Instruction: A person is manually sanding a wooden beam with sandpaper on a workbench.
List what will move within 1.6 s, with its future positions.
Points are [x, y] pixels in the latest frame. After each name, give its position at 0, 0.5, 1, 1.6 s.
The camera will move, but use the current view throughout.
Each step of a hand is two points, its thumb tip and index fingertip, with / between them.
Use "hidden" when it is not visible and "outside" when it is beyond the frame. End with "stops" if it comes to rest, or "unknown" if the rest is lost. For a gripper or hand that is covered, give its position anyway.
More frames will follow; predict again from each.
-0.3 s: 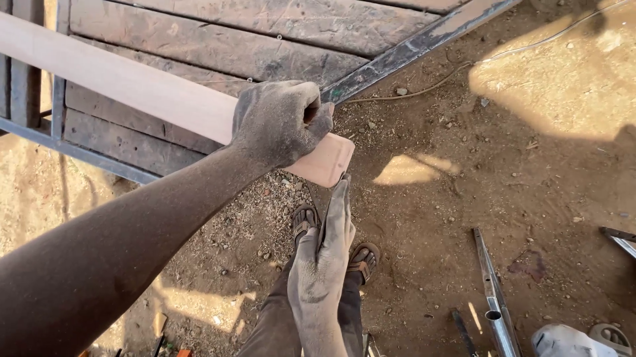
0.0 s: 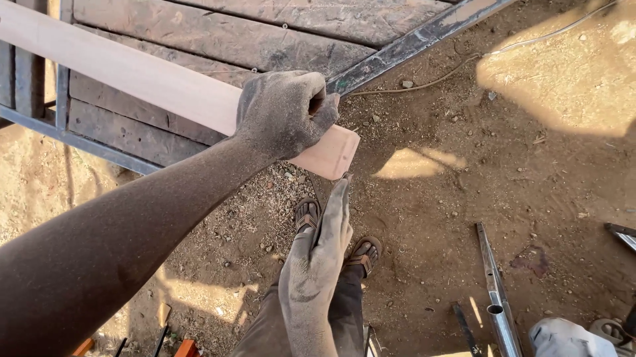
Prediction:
dark sandpaper piece: [324, 211] [344, 189] [335, 204] [361, 156]
left hand: [334, 98]/[308, 110] [338, 96]/[311, 107] [333, 98]/[308, 110] [361, 104]/[306, 124]
right hand: [309, 234]/[344, 185] [331, 214]/[362, 163] [320, 218]/[352, 177] [344, 166]/[377, 124]

